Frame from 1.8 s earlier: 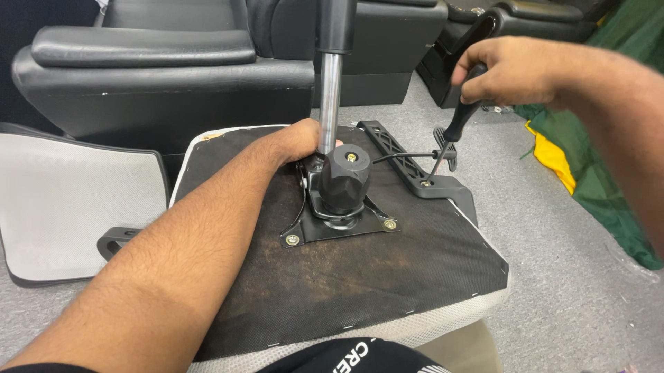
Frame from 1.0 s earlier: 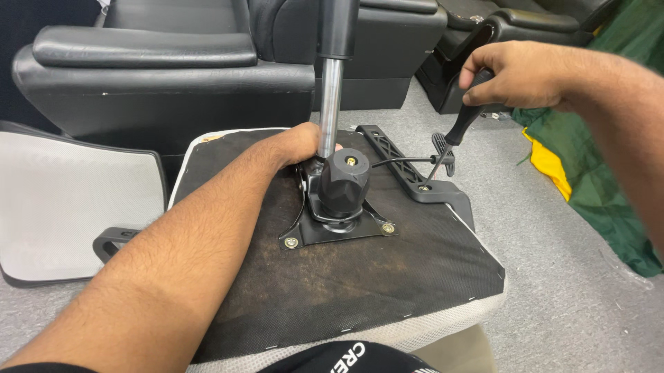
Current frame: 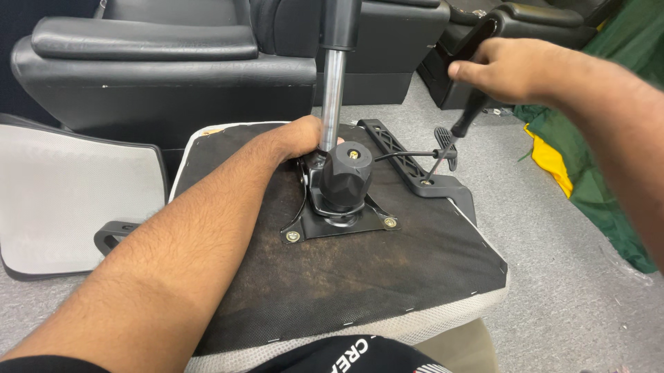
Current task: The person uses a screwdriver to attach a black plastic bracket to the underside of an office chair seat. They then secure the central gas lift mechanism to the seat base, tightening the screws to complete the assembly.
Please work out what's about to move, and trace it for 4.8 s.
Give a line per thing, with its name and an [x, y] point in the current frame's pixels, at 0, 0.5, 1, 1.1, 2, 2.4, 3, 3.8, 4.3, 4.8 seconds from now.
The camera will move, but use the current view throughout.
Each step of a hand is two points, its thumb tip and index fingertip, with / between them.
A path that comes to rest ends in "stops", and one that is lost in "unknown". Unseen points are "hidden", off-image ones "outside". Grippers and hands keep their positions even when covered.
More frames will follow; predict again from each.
right hand: [464, 77]/[486, 73] [453, 80]/[483, 70] [460, 84]/[476, 73] [467, 81]/[484, 68] [465, 83]/[490, 71] [465, 83]/[499, 71] [459, 90]/[491, 66] [474, 98]/[469, 85] [470, 94]/[473, 83] [461, 99]/[459, 81]

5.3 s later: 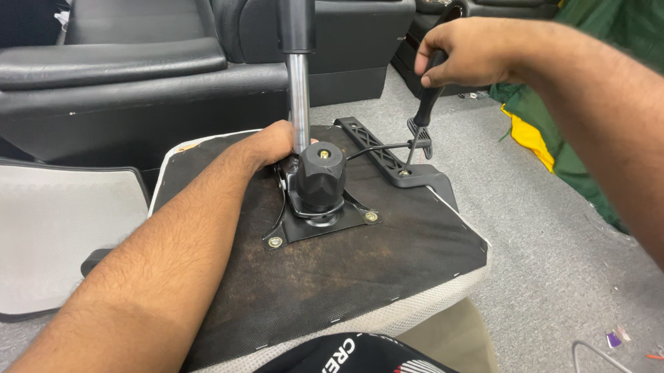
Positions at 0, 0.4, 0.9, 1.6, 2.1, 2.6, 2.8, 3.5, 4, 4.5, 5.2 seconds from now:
right hand: [423, 84]/[427, 71] [432, 79]/[448, 70] [433, 83]/[443, 70] [416, 66]/[436, 64] [425, 67]/[449, 59] [433, 64]/[458, 50] [434, 89]/[438, 78] [431, 82]/[449, 67] [423, 83]/[452, 56] [424, 78]/[457, 52] [429, 88]/[440, 70]

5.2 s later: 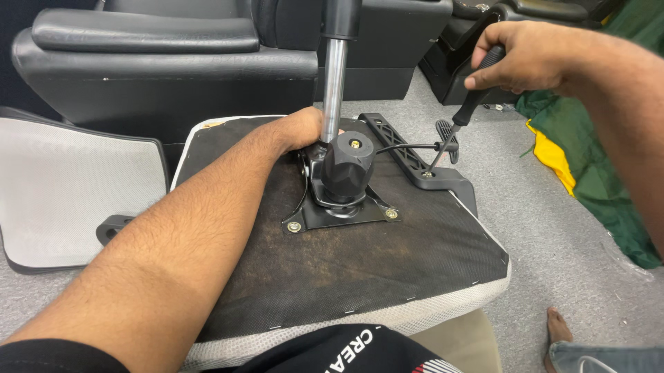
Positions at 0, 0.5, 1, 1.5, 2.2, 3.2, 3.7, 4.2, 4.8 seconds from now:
right hand: [468, 88]/[480, 71] [467, 72]/[486, 62] [464, 57]/[487, 48] [466, 56]/[491, 49] [471, 78]/[469, 66] [471, 57]/[495, 27] [485, 56]/[498, 44] [480, 53]/[496, 40] [483, 55]/[497, 33]

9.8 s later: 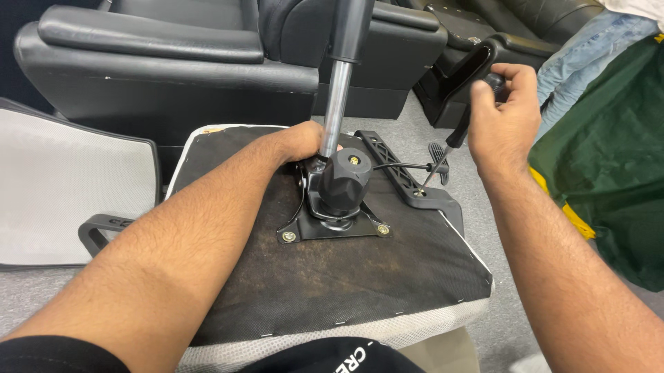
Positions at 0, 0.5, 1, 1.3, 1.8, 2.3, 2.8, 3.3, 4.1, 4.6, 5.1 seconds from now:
black-handled screwdriver: [461, 132] [458, 132] [455, 132] [492, 137] [430, 177] [425, 175] [428, 187] [430, 180] stops
right hand: [479, 84]/[497, 73] [481, 84]/[494, 68] [484, 86]/[487, 64] [508, 77]/[516, 59] [408, 189]/[431, 185] [411, 188]/[421, 183] [406, 199]/[427, 196] [414, 190]/[432, 182] [419, 194]/[427, 187] [419, 193]/[436, 184] [421, 192]/[434, 186]

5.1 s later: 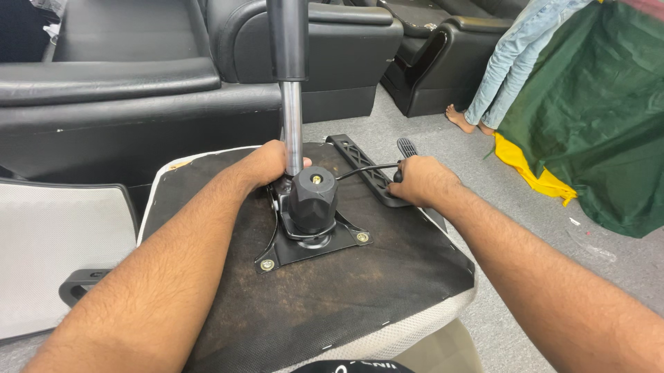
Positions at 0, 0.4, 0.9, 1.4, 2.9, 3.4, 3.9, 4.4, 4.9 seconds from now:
black-handled screwdriver: [398, 176] [393, 174] [395, 175] [397, 176] [398, 172] [375, 145] [282, 116] [292, 81] [393, 111]
left hand: [310, 164]/[299, 170] [310, 164]/[301, 170] [310, 163]/[302, 166] [310, 164]/[302, 167] [310, 162]/[302, 169] [269, 109]/[274, 117] [218, 93]/[249, 103] [201, 110]/[242, 108] [245, 101]/[258, 124]
right hand: [393, 192]/[405, 182] [390, 190]/[400, 180] [396, 193]/[396, 179] [395, 194]/[399, 183] [398, 189]/[396, 183] [356, 155]/[360, 152] [266, 119]/[271, 105] [263, 86]/[275, 79] [400, 74]/[412, 52]

